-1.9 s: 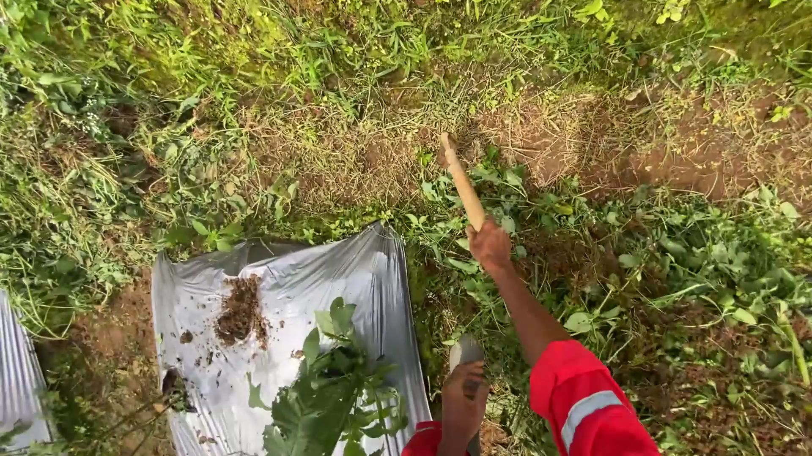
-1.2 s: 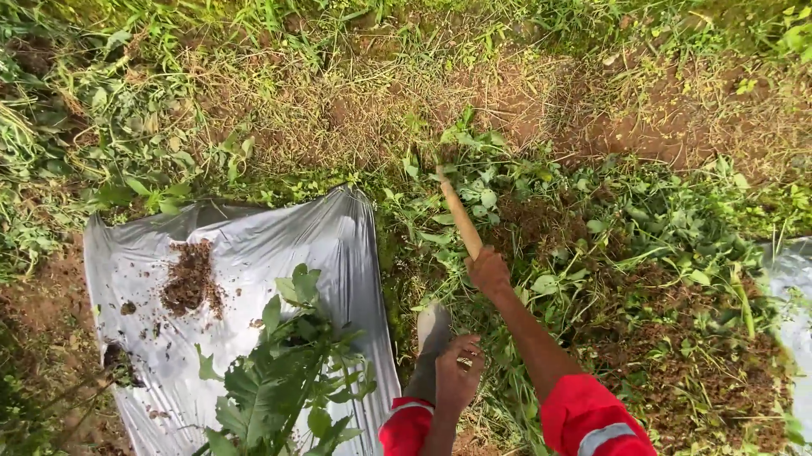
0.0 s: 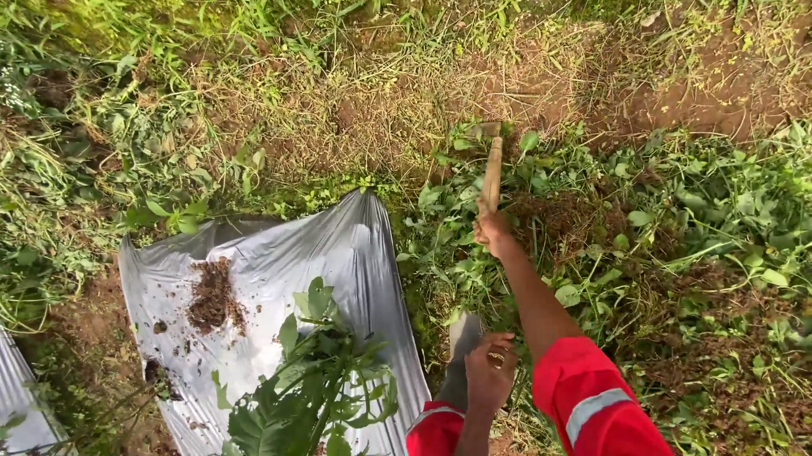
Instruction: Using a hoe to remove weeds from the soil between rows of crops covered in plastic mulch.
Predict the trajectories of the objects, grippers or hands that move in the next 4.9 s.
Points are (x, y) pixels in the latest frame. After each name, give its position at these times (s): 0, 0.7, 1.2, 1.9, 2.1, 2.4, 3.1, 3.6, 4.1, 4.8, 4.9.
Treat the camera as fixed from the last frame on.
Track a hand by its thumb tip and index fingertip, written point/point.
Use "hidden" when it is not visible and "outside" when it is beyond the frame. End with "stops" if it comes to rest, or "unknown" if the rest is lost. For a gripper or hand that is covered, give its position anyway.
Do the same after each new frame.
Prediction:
small hoe with wooden handle: (492, 177) (477, 303) (461, 314) (556, 439) outside outside outside outside outside outside hidden
left hand: (514, 350)/(511, 337) (496, 449)/(495, 438) (460, 447)/(457, 435) outside outside outside outside outside outside outside outside
right hand: (481, 211)/(475, 201) (487, 341)/(502, 339) (463, 354)/(467, 353) outside outside outside outside outside outside outside outside

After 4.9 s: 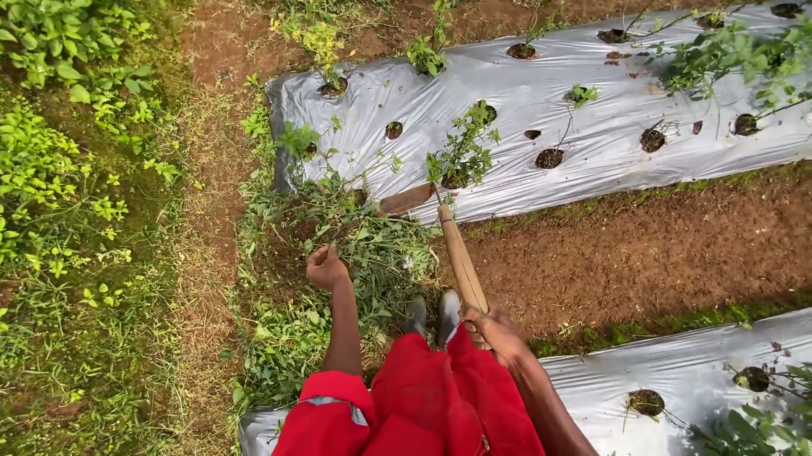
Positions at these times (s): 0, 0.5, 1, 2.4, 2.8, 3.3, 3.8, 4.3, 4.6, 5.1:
small hoe with wooden handle: (454, 243) (601, 235) outside outside outside outside outside outside outside outside
left hand: (334, 245)/(326, 246) (528, 210)/(512, 201) (768, 210)/(748, 207) outside outside outside outside outside outside outside
right hand: (465, 314)/(465, 308) (593, 297)/(587, 301) outside outside outside outside outside outside outside outside

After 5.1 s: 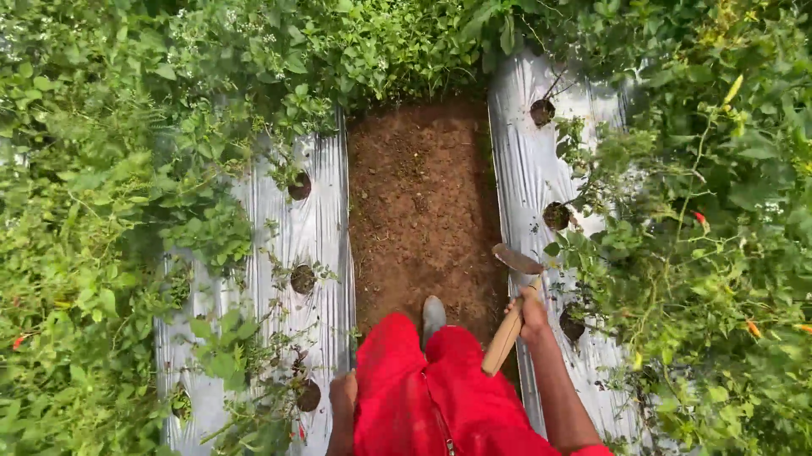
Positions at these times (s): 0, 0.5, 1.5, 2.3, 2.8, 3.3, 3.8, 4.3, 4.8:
small hoe with wooden handle: (524, 304) (490, 168) (446, 130) (432, 117) (440, 118) (444, 118) (437, 111) stops
left hand: (353, 368)/(355, 381) (351, 202)/(343, 221) (451, 108)/(455, 107) (419, 104)/(422, 107) (417, 108)/(421, 109) (415, 102)/(419, 103) (413, 96)/(415, 97) stops
right hand: (515, 286)/(515, 295) (491, 157)/(489, 163) (452, 120)/(452, 128) (436, 109)/(436, 113) (444, 112)/(444, 116) (448, 112)/(449, 117) (439, 103)/(441, 105) (436, 111)/(436, 112) (441, 106)/(440, 108)

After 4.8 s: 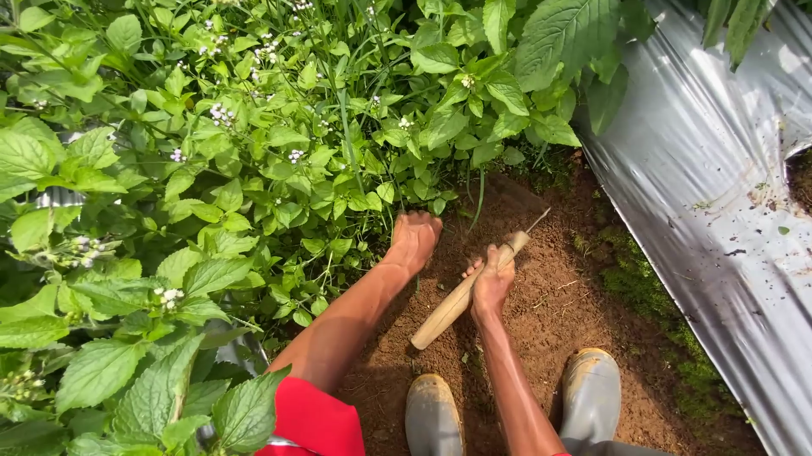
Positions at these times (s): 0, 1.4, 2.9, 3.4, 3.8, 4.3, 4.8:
small hoe with wooden handle: (492, 263) (480, 265) (498, 251) (487, 255) (484, 258) (482, 257) (468, 263)
left hand: (407, 223)/(414, 215) (403, 221)/(414, 216) (404, 230)/(406, 224) (403, 232)/(403, 227) (405, 232)/(403, 227) (397, 226)/(396, 220) (396, 224)/(397, 218)
right hand: (495, 248)/(491, 249) (477, 257)/(479, 259) (501, 228)/(498, 231) (491, 233)/(489, 235) (486, 238)/(487, 234) (477, 252)/(479, 250) (460, 249)/(468, 252)

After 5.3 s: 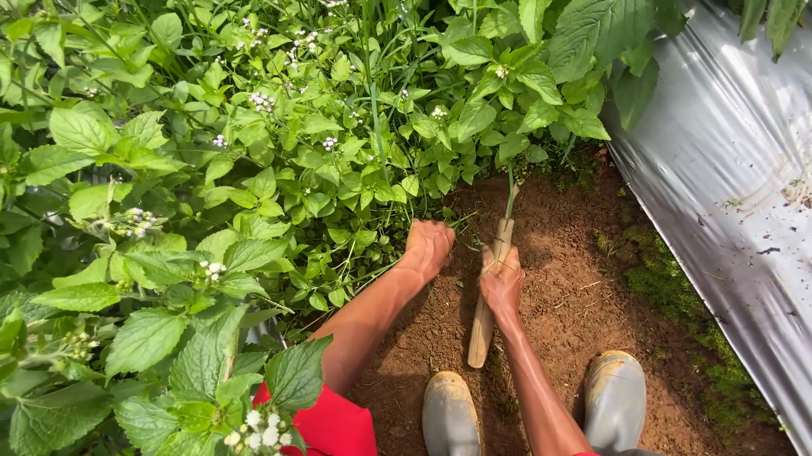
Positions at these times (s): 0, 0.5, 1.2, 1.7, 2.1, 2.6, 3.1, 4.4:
small hoe with wooden handle: (496, 263) (512, 256) (498, 275) (487, 273) (484, 277) (474, 283) (463, 289) (466, 280)
left hand: (416, 217)/(419, 212) (417, 215)/(423, 210) (427, 214)/(436, 213) (428, 217)/(438, 219) (424, 218)/(434, 224) (410, 228)/(416, 228) (407, 226)/(415, 226) (421, 260)/(436, 232)
right hand: (489, 249)/(490, 252) (508, 245)/(512, 243) (498, 257)/(495, 261) (485, 253)/(484, 255) (481, 261)/(481, 264) (473, 261)/(472, 262) (463, 274)/(462, 277) (463, 268)/(462, 278)

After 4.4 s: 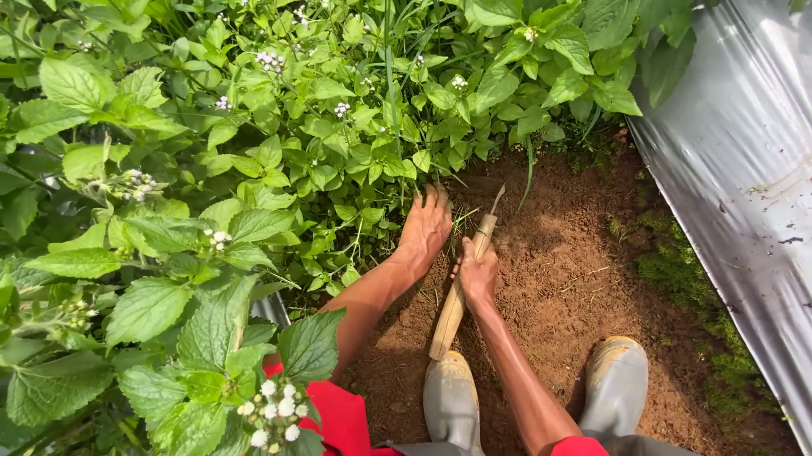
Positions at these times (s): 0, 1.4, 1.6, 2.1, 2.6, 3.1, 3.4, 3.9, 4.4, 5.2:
small hoe with wooden handle: (472, 257) (498, 242) (487, 251) (514, 240) (488, 263) (484, 253) (449, 264) (430, 278) (445, 272) (473, 251)
left hand: (428, 235)/(444, 207) (412, 220)/(405, 216) (415, 221)/(408, 218) (415, 231)/(407, 229) (438, 189)/(444, 177) (392, 198)/(394, 199) (396, 208)/(402, 209) (406, 234)/(411, 233) (391, 231)/(398, 228) (403, 252)/(409, 238)
right hand: (470, 245)/(468, 255) (499, 223)/(505, 223) (484, 235)/(483, 250) (512, 221)/(510, 222) (489, 246)/(488, 248) (484, 231)/(484, 234) (451, 242)/(450, 246) (430, 260)/(429, 263) (445, 250)/(444, 253) (471, 235)/(470, 239)

